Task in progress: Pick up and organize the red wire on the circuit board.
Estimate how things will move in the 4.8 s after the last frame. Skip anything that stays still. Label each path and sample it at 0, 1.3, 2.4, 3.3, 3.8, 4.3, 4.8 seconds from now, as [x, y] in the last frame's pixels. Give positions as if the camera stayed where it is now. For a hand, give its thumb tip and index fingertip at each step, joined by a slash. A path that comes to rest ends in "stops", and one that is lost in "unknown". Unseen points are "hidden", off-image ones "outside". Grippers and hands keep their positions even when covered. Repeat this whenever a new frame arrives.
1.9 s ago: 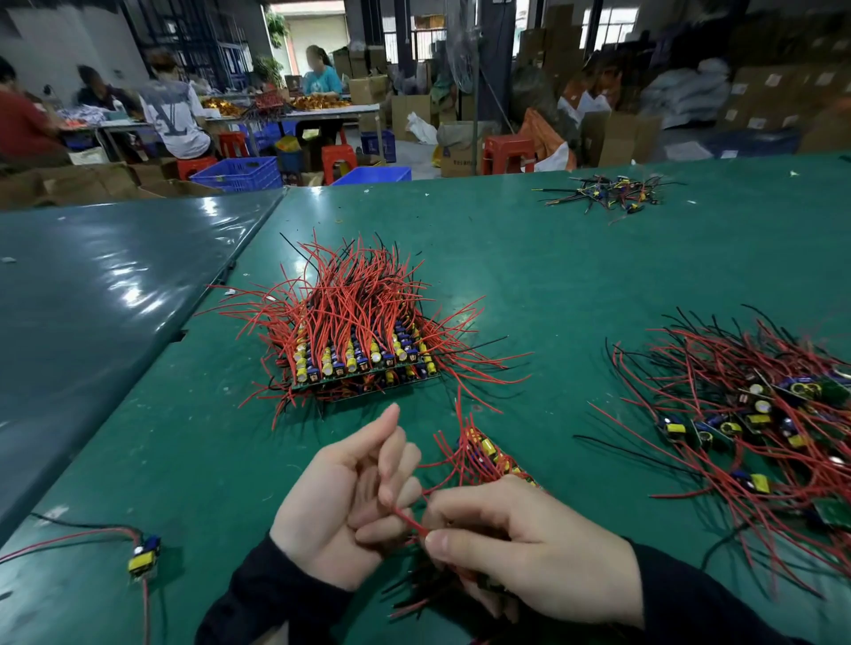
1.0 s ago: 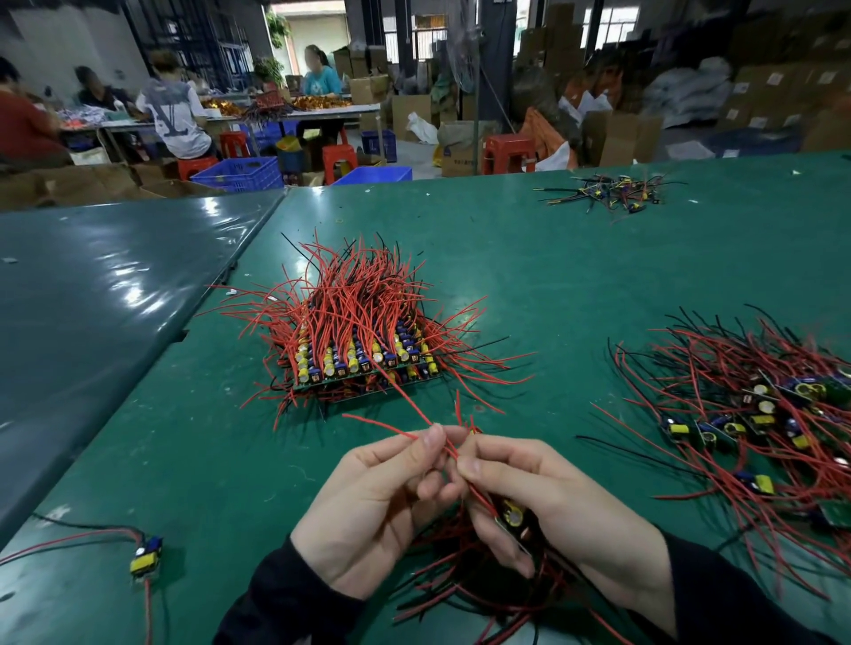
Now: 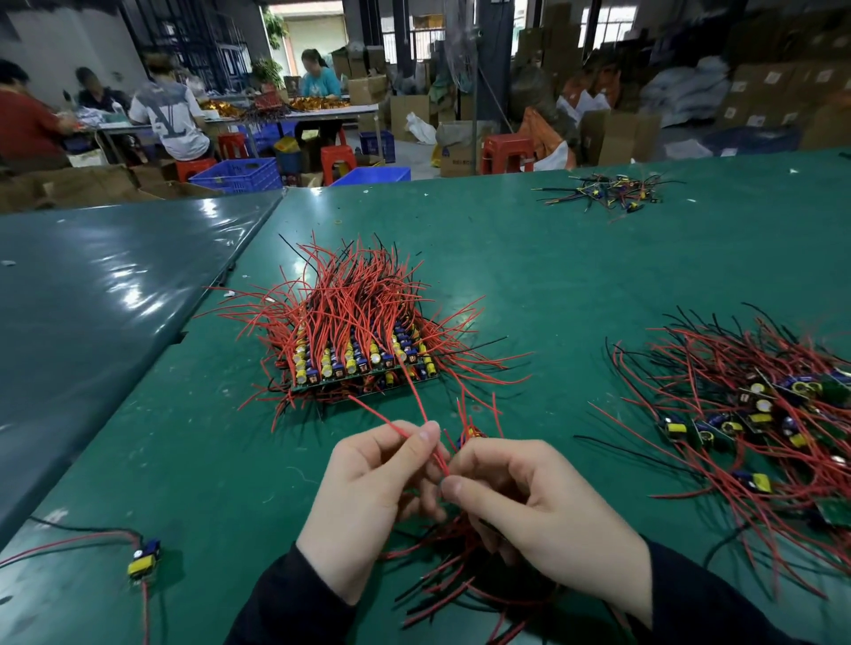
small circuit board with red and black wires: hidden hidden [506, 530] [466, 426] [438, 472] [481, 513] [482, 530]
left hand: [444, 435]/[449, 467] [430, 425]/[441, 409] [375, 401]/[398, 391] [427, 421]/[442, 402] [407, 421]/[425, 413] [471, 451]/[470, 449] [443, 451]/[458, 438]
right hand: [441, 479]/[455, 507] [434, 497]/[438, 510] [461, 499]/[457, 542] [482, 451]/[471, 423] [491, 473]/[458, 450] [463, 494]/[448, 484] [441, 500]/[432, 513]

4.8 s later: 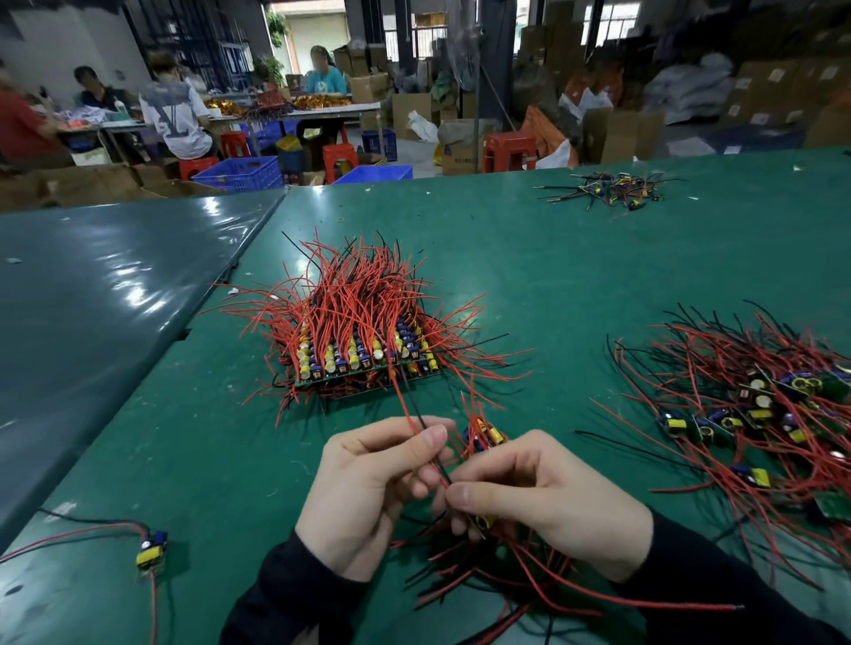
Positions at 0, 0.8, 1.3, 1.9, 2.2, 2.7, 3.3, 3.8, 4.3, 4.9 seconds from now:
small circuit board with red and black wires: [484, 523] [487, 539] [484, 545] [483, 555] [479, 517] [486, 454] [504, 451] [485, 538] [646, 433] hidden
left hand: [446, 445]/[460, 433] [387, 401]/[406, 382] [366, 398]/[372, 369] [346, 383]/[354, 380] [352, 376]/[374, 372] [500, 501]/[515, 514] [518, 483]/[504, 494] [425, 421]/[443, 426] [369, 381]/[410, 376] [376, 397]/[398, 406]
right hand: [444, 493]/[435, 506] [443, 512]/[433, 528] [440, 517]/[431, 536] [433, 526]/[424, 546] [434, 505]/[428, 504] [485, 431]/[460, 421] [482, 439]/[471, 433] [450, 508]/[449, 521] [598, 423]/[595, 423] [715, 311]/[716, 297]

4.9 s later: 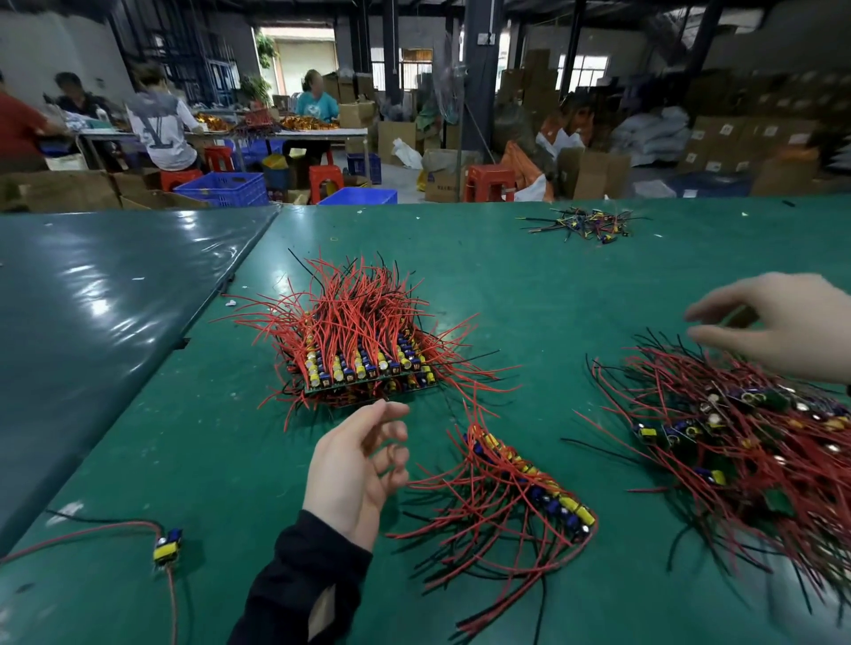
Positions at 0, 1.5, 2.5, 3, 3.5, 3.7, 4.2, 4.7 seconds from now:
small circuit board with red and black wires: [477, 436] [461, 444] [342, 391] [356, 371] [469, 429] [473, 435] [470, 463] [480, 500]
strip of joined circuit boards with wires: [535, 487] [532, 499] [525, 513] [551, 532] stops
left hand: [388, 403]/[408, 411] [480, 443]/[468, 483] [354, 386]/[360, 397] [384, 389]/[391, 379] [481, 454]/[465, 418] [505, 478]/[474, 432] [481, 446]/[470, 440] [483, 446]/[468, 467]
right hand: [681, 334]/[682, 322] [477, 470]/[477, 484] [476, 435]/[479, 461] [511, 398]/[501, 379] [472, 449]/[458, 407] [471, 443]/[459, 421] [469, 467]/[486, 429] [481, 493]/[473, 444]

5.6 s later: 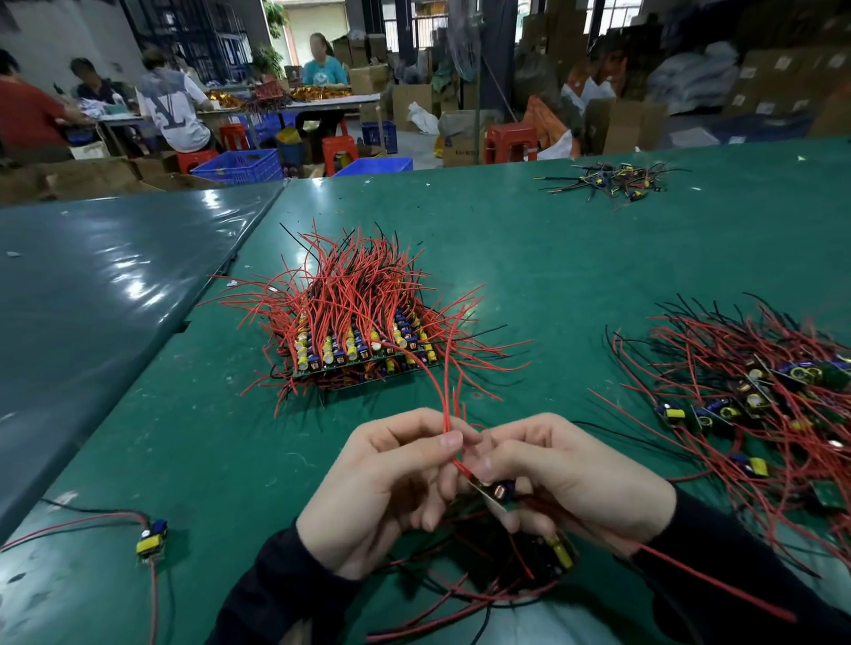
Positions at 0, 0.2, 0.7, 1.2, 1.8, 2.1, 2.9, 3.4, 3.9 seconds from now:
small circuit board with red and black wires: [496, 492] [511, 496] [513, 473] [504, 476] [483, 476] [490, 514] [502, 547] [532, 542] [544, 575]
left hand: [462, 445]/[482, 450] [468, 468]/[475, 450] [474, 439]/[463, 433] [487, 462]/[467, 436] [460, 439]/[462, 437] [441, 422]/[461, 401] [429, 425]/[439, 412] [374, 411]/[386, 368] [363, 376]/[384, 362]
right hand: [474, 477]/[458, 500] [473, 476]/[471, 505] [463, 468]/[480, 474] [458, 472]/[467, 485] [458, 479]/[480, 480] [441, 484]/[473, 494] [450, 515]/[484, 524] [476, 514]/[495, 522] [473, 552]/[495, 554]

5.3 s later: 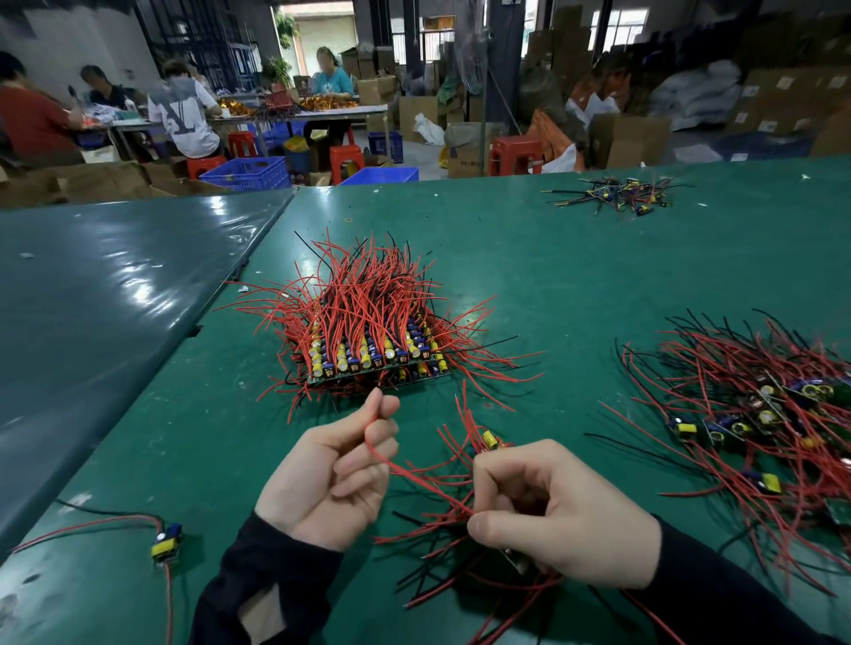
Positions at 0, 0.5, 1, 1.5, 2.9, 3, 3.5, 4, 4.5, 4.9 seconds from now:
small circuit board with red and black wires: [516, 555] [499, 546] [505, 458] [506, 441] [443, 407] [418, 423] [485, 449] [484, 466] [503, 497] [503, 506]
left hand: [384, 415]/[397, 401] [353, 367]/[411, 372] [552, 524]/[495, 474] [536, 474]/[538, 491] [416, 395]/[428, 385] [403, 391]/[417, 388] [478, 441]/[474, 437] [481, 458]/[480, 453] [483, 450]/[494, 439] [464, 443]/[476, 437]
right hand: [465, 527]/[494, 533] [452, 511]/[478, 523] [493, 432]/[506, 437] [500, 423]/[521, 424] [460, 468]/[449, 420] [483, 446]/[470, 405] [481, 464]/[456, 460] [463, 477]/[463, 485] [467, 465]/[456, 496] [466, 469]/[480, 507]

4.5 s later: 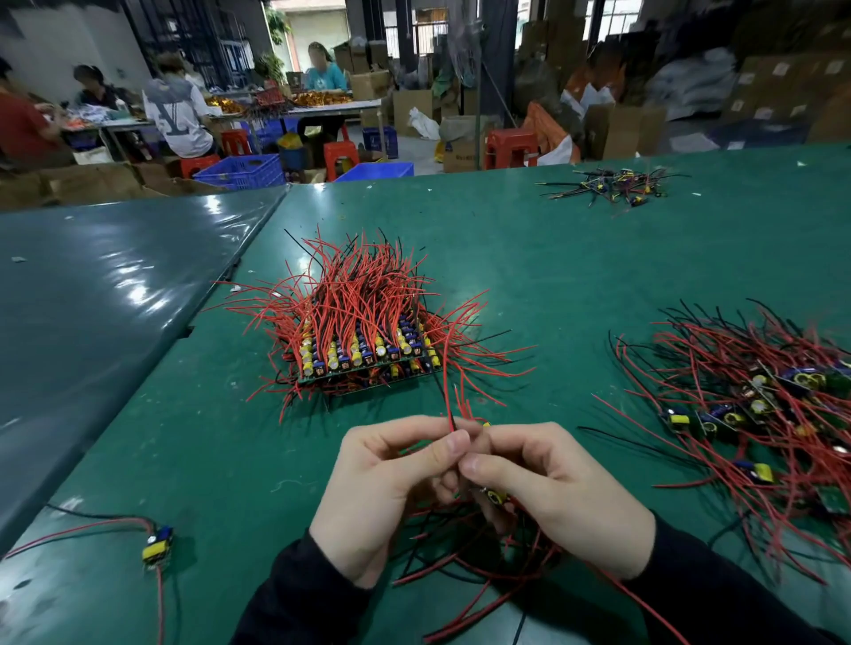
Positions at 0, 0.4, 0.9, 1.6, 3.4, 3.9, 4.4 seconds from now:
small circuit board with red and black wires: [493, 493] [493, 503] [494, 515] [487, 537] hidden [532, 462] [523, 459]
left hand: [472, 448]/[484, 436] [454, 440]/[467, 434] [437, 424]/[451, 410] [395, 408]/[410, 397] unknown
right hand: [457, 462]/[447, 493] [456, 467]/[470, 504] [450, 484]/[466, 521] [442, 501]/[460, 540] unknown

